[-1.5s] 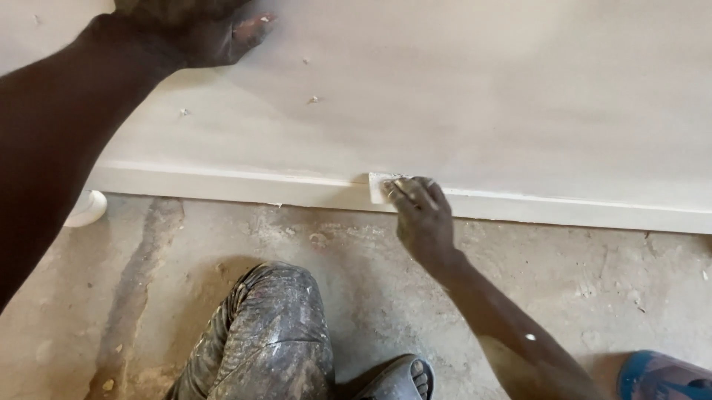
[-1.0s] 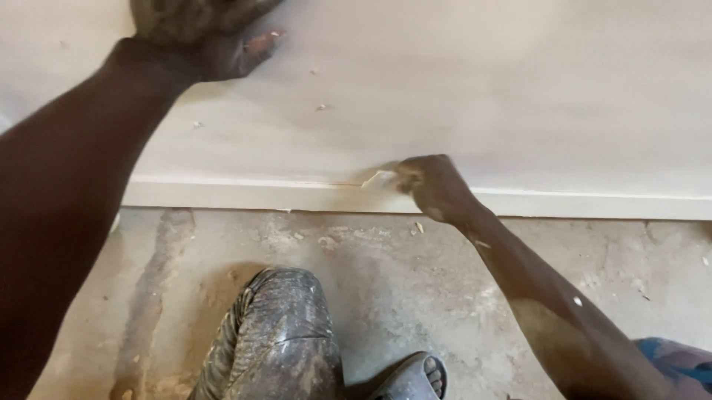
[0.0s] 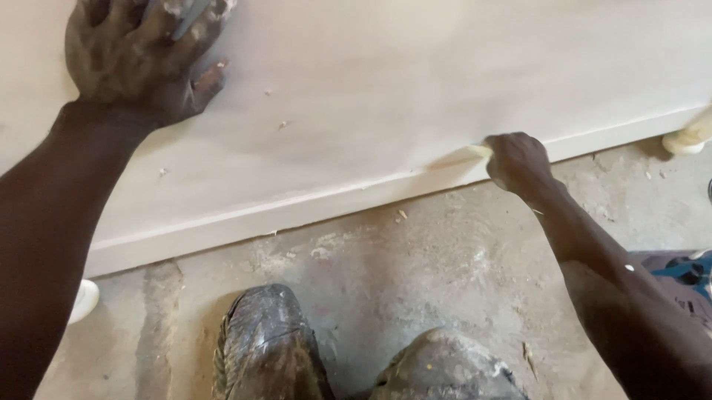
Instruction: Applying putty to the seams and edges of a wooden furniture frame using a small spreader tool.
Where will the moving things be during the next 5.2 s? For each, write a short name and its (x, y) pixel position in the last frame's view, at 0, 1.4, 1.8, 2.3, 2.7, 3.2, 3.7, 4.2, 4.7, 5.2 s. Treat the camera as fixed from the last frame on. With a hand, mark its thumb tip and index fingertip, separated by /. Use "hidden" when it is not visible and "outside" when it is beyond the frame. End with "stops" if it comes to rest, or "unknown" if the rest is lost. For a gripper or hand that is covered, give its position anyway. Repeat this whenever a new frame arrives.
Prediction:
small cream plastic putty spreader: (477, 153) (427, 186) (316, 212) (503, 170) (483, 170) (339, 212) (506, 159) (416, 160) (417, 174) (504, 164)
left hand: (220, 57)/(222, 1) (216, 52)/outside (203, 55)/(207, 2) (215, 48)/outside (218, 49)/outside (217, 48)/outside (217, 48)/outside (213, 45)/(207, 13) (215, 47)/outside (220, 46)/outside
right hand: (503, 162)/(481, 151) (434, 189)/(430, 182) (329, 208)/(328, 214) (507, 166)/(513, 162) (489, 163)/(485, 160) (349, 199)/(344, 199) (513, 160)/(515, 156) (430, 163)/(411, 149) (421, 170)/(424, 166) (509, 156)/(508, 153)

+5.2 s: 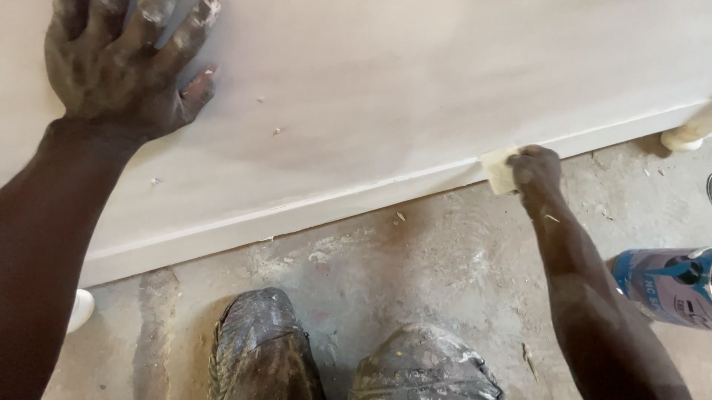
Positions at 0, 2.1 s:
small cream plastic putty spreader: (502, 170) (366, 179)
left hand: (211, 62)/outside (207, 60)/(200, 18)
right hand: (507, 162)/(506, 159) (385, 179)/(373, 173)

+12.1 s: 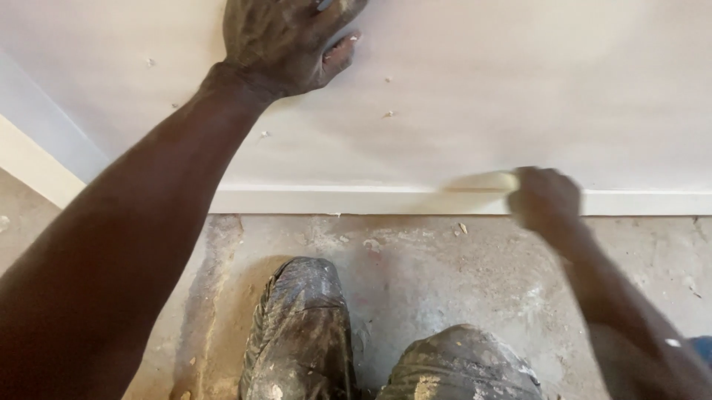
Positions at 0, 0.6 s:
small cream plastic putty spreader: (502, 181) (376, 187)
right hand: (524, 197)/(515, 183) (379, 186)/(399, 196)

